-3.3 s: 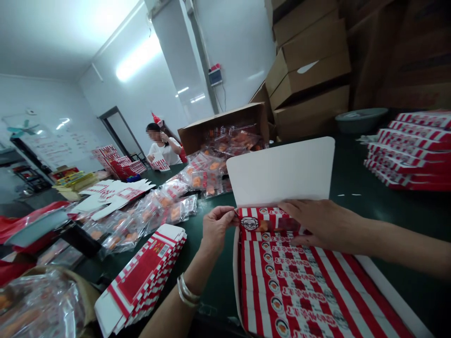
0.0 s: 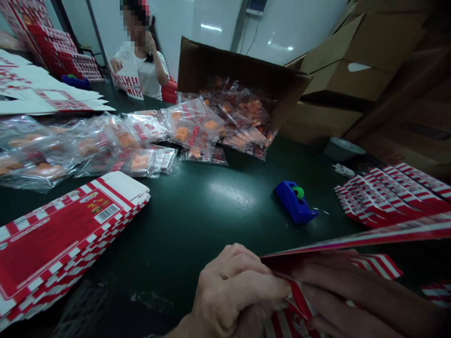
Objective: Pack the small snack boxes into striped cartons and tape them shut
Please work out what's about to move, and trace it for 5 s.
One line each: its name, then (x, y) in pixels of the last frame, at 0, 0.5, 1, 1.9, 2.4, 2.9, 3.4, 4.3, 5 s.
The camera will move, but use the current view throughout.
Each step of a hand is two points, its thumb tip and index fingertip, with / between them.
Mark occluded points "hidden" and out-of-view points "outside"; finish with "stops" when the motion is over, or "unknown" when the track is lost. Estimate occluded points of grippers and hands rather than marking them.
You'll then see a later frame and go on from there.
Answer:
red-and-white windowed snack box: (303, 302) (299, 298) (301, 293) (315, 281) hidden hidden hidden hidden hidden
striped carton with white lid: (324, 319) (309, 322) (301, 312) (316, 318) outside outside stops
left hand: (282, 303)/(295, 299) (284, 282)/(283, 290) (270, 270)/(270, 286) (290, 281)/(286, 262) (287, 271)/(278, 235) unknown

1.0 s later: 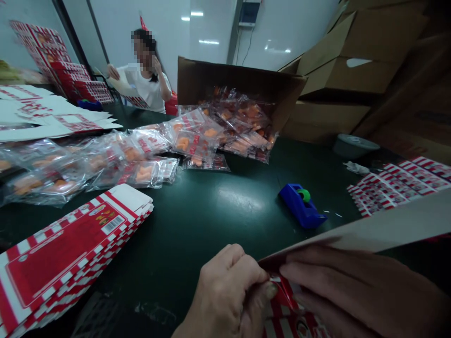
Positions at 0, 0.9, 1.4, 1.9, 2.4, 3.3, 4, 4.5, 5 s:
red-and-white windowed snack box: (292, 300) (312, 289) hidden hidden hidden hidden hidden hidden hidden
striped carton with white lid: (303, 324) (320, 331) outside outside stops
left hand: (263, 277)/(265, 294) (286, 289)/(281, 269) (286, 278)/(275, 241) unknown
right hand: (314, 286)/(283, 274) (302, 294)/(288, 259) unknown

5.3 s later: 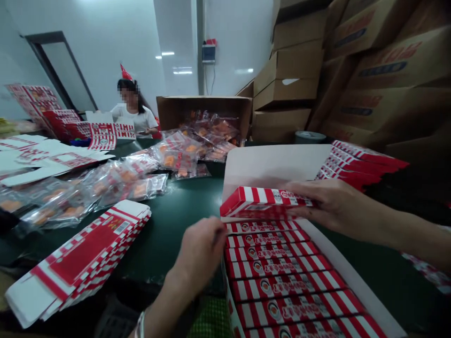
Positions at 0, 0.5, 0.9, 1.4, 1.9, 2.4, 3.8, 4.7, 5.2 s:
red-and-white windowed snack box: (269, 202) (266, 203) (276, 208) (270, 212) (327, 266) (337, 299) (353, 322) outside outside
striped carton with white lid: (289, 282) (295, 281) (294, 277) (285, 259) (273, 275) (274, 303) (277, 312) outside outside
left hand: (232, 231)/(233, 237) (286, 296)/(278, 241) (283, 307)/(278, 248) (271, 269)/(265, 251) (271, 279)/(264, 246) (266, 276)/(262, 244) (267, 276)/(262, 247) (282, 196)/(283, 196) (414, 291)/(344, 220)
right hand: (289, 204)/(270, 194) (283, 204)/(267, 197) (295, 207)/(272, 189) (279, 206)/(267, 194) (364, 259)/(337, 242) (386, 285)/(372, 285) outside/(409, 306) outside unknown

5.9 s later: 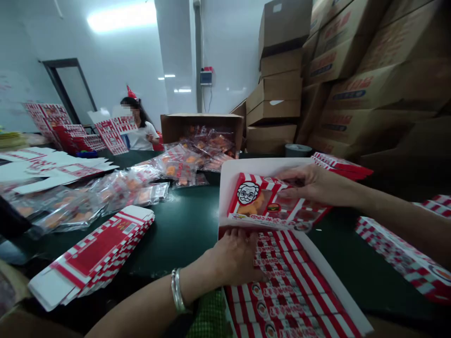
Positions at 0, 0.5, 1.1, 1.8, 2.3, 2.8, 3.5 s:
red-and-white windowed snack box: (273, 204) (269, 209) (266, 207) (270, 209) (270, 212) (270, 213) (272, 216)
striped carton with white lid: (285, 286) (284, 281) (279, 278) (283, 282) (282, 283) (280, 283) (277, 283)
left hand: (270, 281)/(255, 234) (261, 279)/(260, 239) (261, 276)/(263, 237) (249, 257)/(243, 239) (250, 239)/(241, 236) (239, 232)/(237, 235) (241, 232)/(238, 235)
right hand: (277, 196)/(266, 190) (273, 208)/(262, 202) (253, 199)/(240, 190) (254, 197)/(243, 191) (255, 206)/(241, 193) (259, 206)/(242, 194) (264, 203)/(256, 204)

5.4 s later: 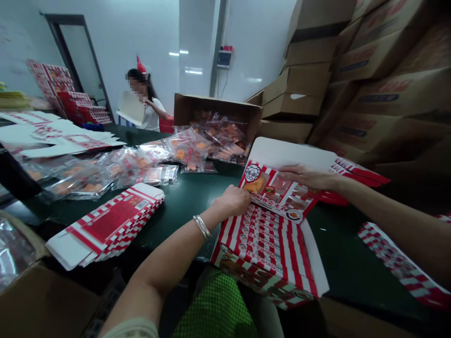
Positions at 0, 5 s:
striped carton with white lid: (268, 244) (277, 232)
left hand: (246, 203)/(245, 206) (245, 196)/(249, 191)
right hand: (275, 176)/(269, 178) (259, 184)/(251, 179)

